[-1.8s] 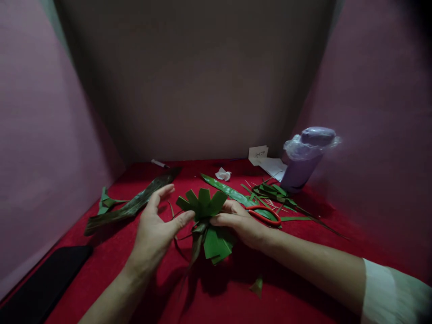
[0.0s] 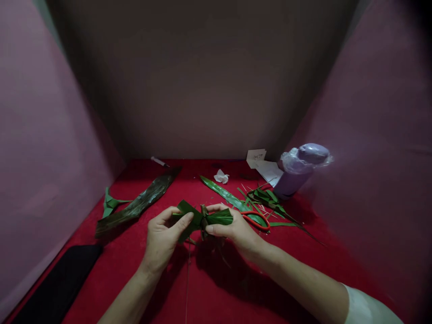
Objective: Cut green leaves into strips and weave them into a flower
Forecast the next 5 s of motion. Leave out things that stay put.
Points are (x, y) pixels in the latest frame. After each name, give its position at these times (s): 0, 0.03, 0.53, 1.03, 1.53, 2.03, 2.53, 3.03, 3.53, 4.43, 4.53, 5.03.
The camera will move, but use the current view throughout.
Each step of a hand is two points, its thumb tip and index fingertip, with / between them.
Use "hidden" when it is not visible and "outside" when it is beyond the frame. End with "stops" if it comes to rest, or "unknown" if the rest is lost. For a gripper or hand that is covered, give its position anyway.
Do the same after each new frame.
woven green leaf flower with trailing stems: (203, 220) (203, 219) (201, 220) (202, 219) (203, 218) (201, 219) (201, 221) (200, 221) (201, 222) (190, 215) (191, 216) (208, 237)
left hand: (193, 215)/(190, 218) (193, 214)/(190, 216) (193, 212)/(188, 219) (194, 210)/(197, 217) (200, 219)/(199, 216) (198, 217)/(198, 220) (199, 215)/(199, 214) (196, 215)/(197, 219) (196, 216)/(201, 214) (183, 210)/(181, 213) (184, 212)/(182, 214) (204, 223)/(204, 231)
right hand: (208, 230)/(208, 211) (208, 230)/(209, 210) (208, 227)/(207, 211) (209, 222)/(207, 217) (209, 222)/(208, 218) (208, 222)/(206, 217) (207, 225)/(205, 221) (207, 226)/(205, 217) (209, 225)/(204, 210) (214, 247)/(206, 242) (221, 221)/(222, 210) (212, 234)/(210, 226)

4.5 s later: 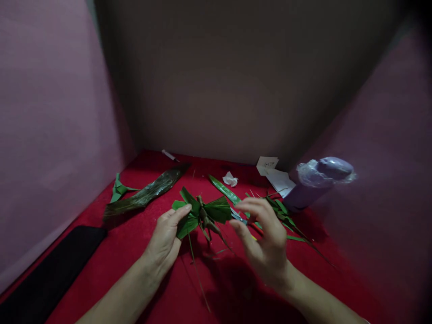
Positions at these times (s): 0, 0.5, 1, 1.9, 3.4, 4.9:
woven green leaf flower with trailing stems: (201, 213) (217, 237) (222, 227) (224, 221) stops
left hand: (194, 207)/(192, 209) (214, 222)/(212, 230) (209, 217)/(211, 222) (206, 219)/(201, 228) (204, 218)/(194, 227) (209, 218)/(206, 231)
right hand: (234, 222)/(237, 211) (223, 234)/(220, 226) (224, 220)/(227, 217) (227, 214)/(228, 213) (238, 220)/(225, 210) (225, 214)/(226, 213)

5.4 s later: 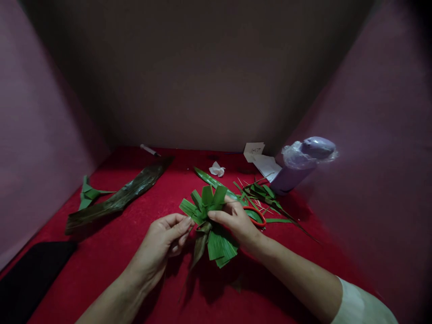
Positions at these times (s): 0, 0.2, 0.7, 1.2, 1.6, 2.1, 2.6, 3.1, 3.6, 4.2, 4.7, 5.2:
woven green leaf flower with trailing stems: (209, 223) (212, 231) (212, 231) (213, 229) (212, 230) (214, 229) (214, 228) (215, 227) (216, 225) (215, 227) (213, 229) (213, 234)
left hand: (193, 219)/(190, 230) (193, 218)/(190, 230) (195, 220)/(192, 231) (196, 220)/(191, 234) (198, 221)/(193, 237) (197, 222)/(188, 240) (195, 222)/(187, 240) (196, 222)/(190, 238) (195, 224)/(187, 241) (197, 228)/(200, 227) (196, 226)/(197, 224) (199, 221)/(187, 233)
right hand: (208, 215)/(208, 206) (203, 221)/(206, 215) (203, 219)/(204, 214) (204, 219)/(205, 214) (203, 217)/(206, 211) (205, 217)/(209, 213) (205, 216)/(211, 217) (205, 217)/(212, 217) (206, 212)/(212, 210) (206, 214)/(213, 216) (205, 215)/(210, 214) (202, 220)/(207, 215)

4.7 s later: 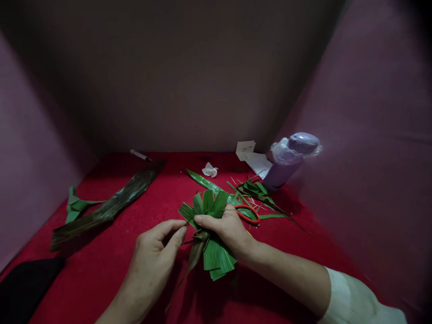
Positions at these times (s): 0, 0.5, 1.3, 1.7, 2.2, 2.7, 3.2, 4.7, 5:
woven green leaf flower with trailing stems: (206, 231) (205, 236) (205, 240) (205, 237) (211, 224) (212, 220) (211, 224) (200, 211) (200, 212)
left hand: (188, 230)/(190, 228) (190, 224)/(180, 238) (193, 226)/(190, 233) (191, 226)/(189, 234) (186, 218)/(186, 230) (192, 230)/(192, 236) (193, 238)/(190, 240) (178, 228)/(176, 215) (180, 235)/(181, 224)
right hand: (196, 218)/(202, 216) (193, 223)/(199, 218) (193, 227)/(194, 222) (193, 226)/(198, 218) (201, 207)/(206, 210) (204, 203)/(214, 209) (204, 205)/(214, 215) (205, 214)/(207, 214) (208, 213)/(201, 199)

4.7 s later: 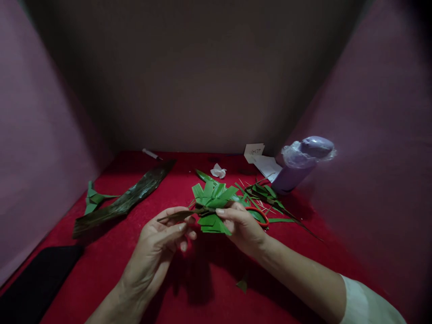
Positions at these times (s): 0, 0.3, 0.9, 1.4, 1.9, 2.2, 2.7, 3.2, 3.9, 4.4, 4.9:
woven green leaf flower with trailing stems: (213, 208) (212, 209) (211, 212) (208, 213) (210, 238) (199, 223) (203, 214) (197, 218) stops
left hand: (192, 223)/(189, 211) (193, 230)/(194, 219) (200, 241)/(212, 238) (201, 243)/(212, 246) (198, 225)/(193, 217) (187, 213)/(181, 212) (194, 217)/(186, 208) (191, 216)/(188, 212) (193, 218)/(192, 215) (195, 219)/(192, 215) (189, 216)/(179, 203)
right hand: (217, 212)/(219, 211) (220, 210)/(213, 197) (218, 210)/(213, 201) (218, 210)/(215, 206) (213, 226)/(206, 221) (217, 204)/(214, 211) (213, 217)/(211, 215) unknown

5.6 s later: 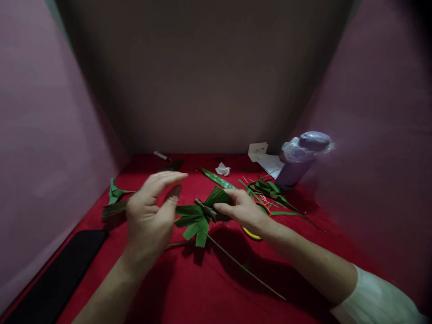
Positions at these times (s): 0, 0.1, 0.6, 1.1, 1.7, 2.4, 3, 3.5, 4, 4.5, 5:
woven green leaf flower with trailing stems: (204, 212) (207, 214) (210, 221) (183, 204) (190, 207) (198, 214) (198, 220) (202, 223) (202, 223) (203, 220) (204, 219)
left hand: (184, 190)/(190, 178) (199, 197)/(210, 185) (217, 210)/(219, 200) (186, 190)/(179, 184) (193, 192)/(185, 186) (201, 200)/(197, 194) (203, 205)/(199, 199) (204, 204)/(203, 201) (201, 200)/(198, 208) (200, 201)/(198, 207) (199, 199)/(196, 205)
right hand: (213, 207)/(215, 207) (214, 208)/(214, 207) (214, 211)/(214, 208) (225, 191)/(225, 191) (222, 196)/(221, 195) (222, 193)/(219, 193) (217, 202)/(219, 203) (214, 206)/(219, 209) (216, 203)/(221, 208) stops

